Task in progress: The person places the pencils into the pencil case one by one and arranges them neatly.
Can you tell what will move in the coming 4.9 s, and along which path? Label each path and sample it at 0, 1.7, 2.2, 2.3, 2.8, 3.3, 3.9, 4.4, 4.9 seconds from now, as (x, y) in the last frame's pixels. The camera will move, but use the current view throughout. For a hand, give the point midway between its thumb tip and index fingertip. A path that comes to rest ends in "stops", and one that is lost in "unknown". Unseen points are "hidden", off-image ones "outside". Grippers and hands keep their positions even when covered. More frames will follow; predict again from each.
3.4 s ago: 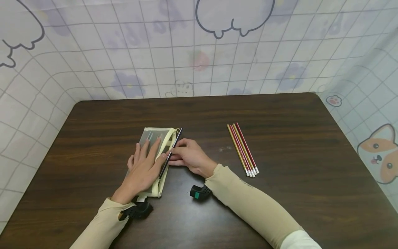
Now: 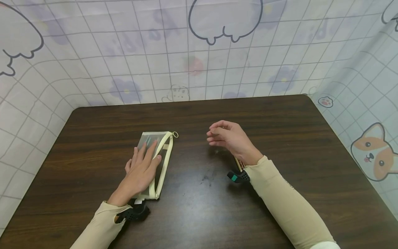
right hand: (209, 130) (232, 132) (235, 134) (236, 136) (235, 140) stops

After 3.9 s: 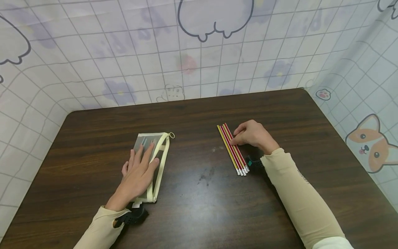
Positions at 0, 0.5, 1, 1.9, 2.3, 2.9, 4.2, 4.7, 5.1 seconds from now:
red pencil: (237, 147) (237, 147) (239, 145) (236, 142) (234, 141) (228, 142) (207, 150) (194, 155) (182, 157)
right hand: (230, 139) (230, 140) (232, 138) (229, 135) (227, 133) (223, 133) (203, 140) (191, 146) (182, 148)

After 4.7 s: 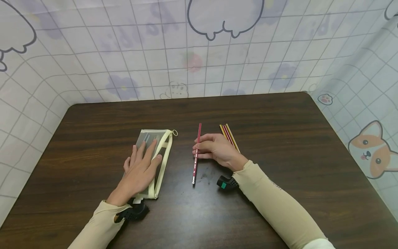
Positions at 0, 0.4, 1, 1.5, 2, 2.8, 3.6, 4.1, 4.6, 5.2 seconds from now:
red pencil: (197, 154) (185, 155) (172, 158) (167, 157) (164, 158) hidden hidden hidden hidden hidden
right hand: (194, 144) (185, 146) (174, 149) (168, 149) (163, 154) (163, 155) (165, 152) (178, 144) (193, 136) (210, 130)

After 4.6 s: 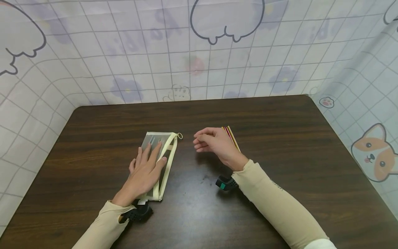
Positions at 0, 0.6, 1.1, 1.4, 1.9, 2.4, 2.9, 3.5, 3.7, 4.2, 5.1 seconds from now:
yellow pencil: (235, 141) (235, 141) (235, 141) (235, 141) (235, 141) (235, 141) (235, 141) (243, 146) stops
right hand: (195, 137) (212, 131) (222, 131) (226, 131) (232, 132) (234, 134) (235, 136) (234, 141) (232, 142) (232, 143) (233, 139)

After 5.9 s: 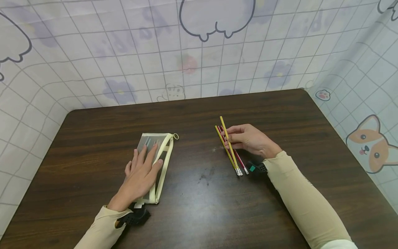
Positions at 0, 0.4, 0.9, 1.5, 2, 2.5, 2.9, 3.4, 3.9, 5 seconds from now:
yellow pencil: (230, 145) (225, 146) (216, 150) (200, 152) (187, 155) (175, 158) (167, 161) (163, 162) hidden hidden
right hand: (222, 136) (218, 137) (210, 140) (196, 143) (185, 146) (176, 150) (169, 153) (164, 157) (161, 157) (158, 157)

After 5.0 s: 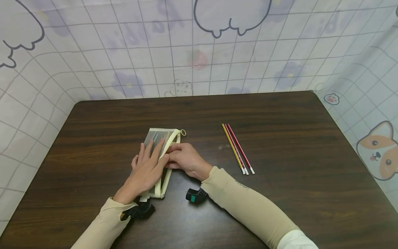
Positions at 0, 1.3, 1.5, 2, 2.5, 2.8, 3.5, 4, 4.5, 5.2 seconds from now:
right hand: (165, 153) (167, 153) (173, 148) (191, 138) (212, 131) (219, 131) (232, 129) (236, 133) (234, 137) (234, 139)

